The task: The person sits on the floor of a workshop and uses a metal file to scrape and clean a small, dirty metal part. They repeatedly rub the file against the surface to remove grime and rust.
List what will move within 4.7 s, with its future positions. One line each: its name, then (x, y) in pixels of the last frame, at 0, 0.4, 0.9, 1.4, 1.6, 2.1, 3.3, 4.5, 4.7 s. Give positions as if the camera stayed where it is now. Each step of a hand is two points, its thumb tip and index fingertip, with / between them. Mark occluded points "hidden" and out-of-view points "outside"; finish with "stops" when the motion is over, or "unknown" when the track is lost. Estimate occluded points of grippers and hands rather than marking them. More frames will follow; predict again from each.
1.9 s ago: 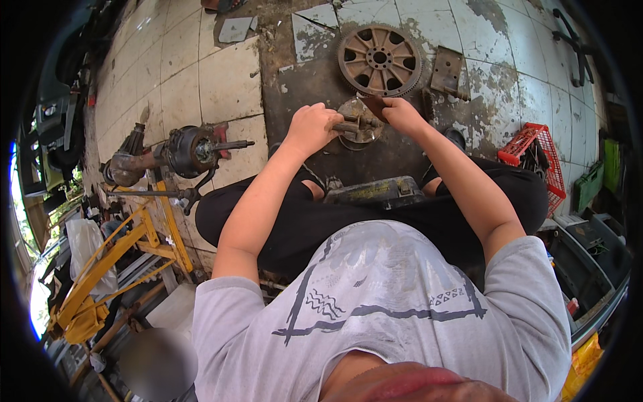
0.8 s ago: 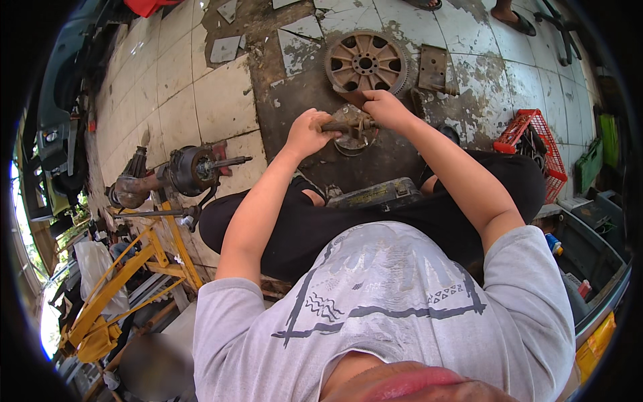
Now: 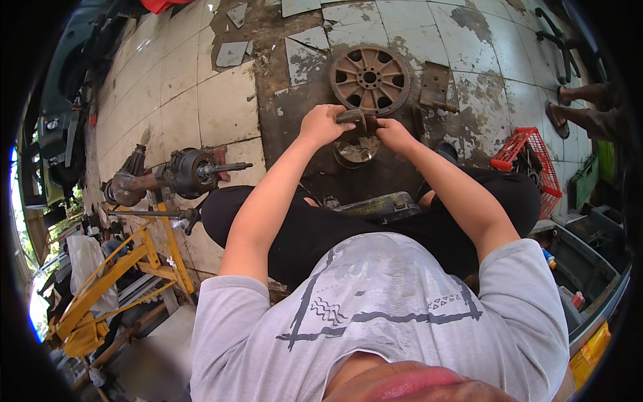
flat brown file: (371, 123) (368, 115) (368, 124) (372, 128) (368, 114) (369, 119) (368, 128) (360, 120) (357, 121)
left hand: (354, 128)/(345, 115) (353, 128)/(342, 116) (353, 131)/(342, 120) (353, 127)/(342, 114) (352, 127)/(341, 112) (357, 136)/(344, 127) (349, 132)/(336, 124) stops

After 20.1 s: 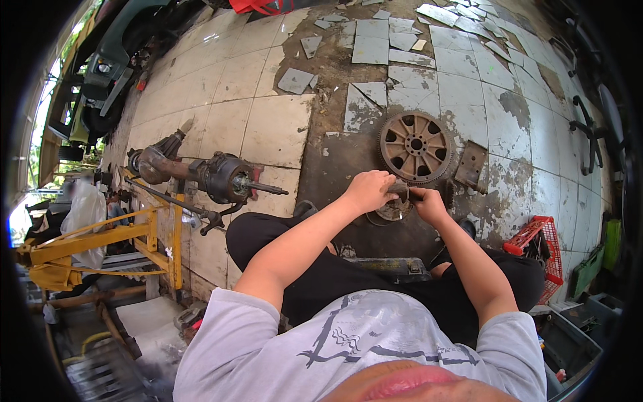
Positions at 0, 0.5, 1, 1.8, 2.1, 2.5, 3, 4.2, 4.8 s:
flat brown file: (414, 195) (413, 195) (414, 193) (415, 195) (415, 195) (413, 189) (412, 192) (413, 185) (431, 163)
right hand: (413, 199)/(405, 186) (415, 199)/(406, 185) (417, 199)/(406, 185) (417, 199)/(407, 188) (416, 201)/(406, 189) (412, 196)/(405, 185) (414, 201)/(403, 186) (412, 198)/(404, 182) (438, 179)/(430, 169)

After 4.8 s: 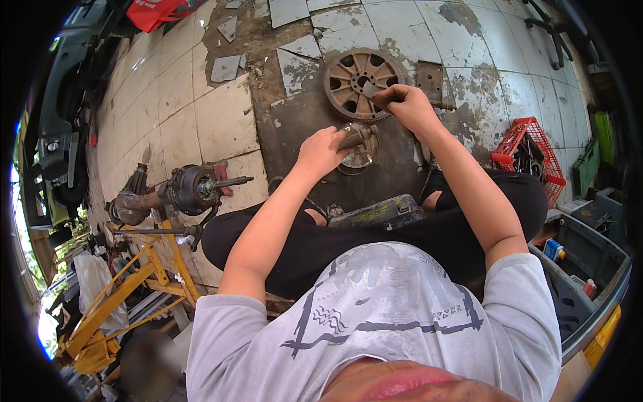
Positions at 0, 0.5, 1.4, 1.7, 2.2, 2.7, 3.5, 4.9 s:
rusty metal bracket part: (355, 140) (350, 160) (345, 160) (341, 149) (348, 142) (348, 147) (345, 144) (344, 149)
flat brown file: (378, 95) (379, 109) (367, 152) (369, 148) (375, 136) (372, 140) (372, 117) (364, 115)
left hand: (349, 152)/(345, 139) (348, 192)/(364, 175) (338, 169)/(328, 154) (337, 155)/(323, 144) (341, 147)/(329, 136) (341, 154)/(329, 142) (340, 150)/(326, 143) (315, 147)/(328, 129)
right hand: (391, 109)/(379, 102) (391, 115)/(380, 114) (377, 158)/(355, 152) (378, 151)/(353, 142) (378, 143)/(361, 133) (375, 149)/(355, 140) (386, 125)/(368, 112) (380, 122)/(363, 109)

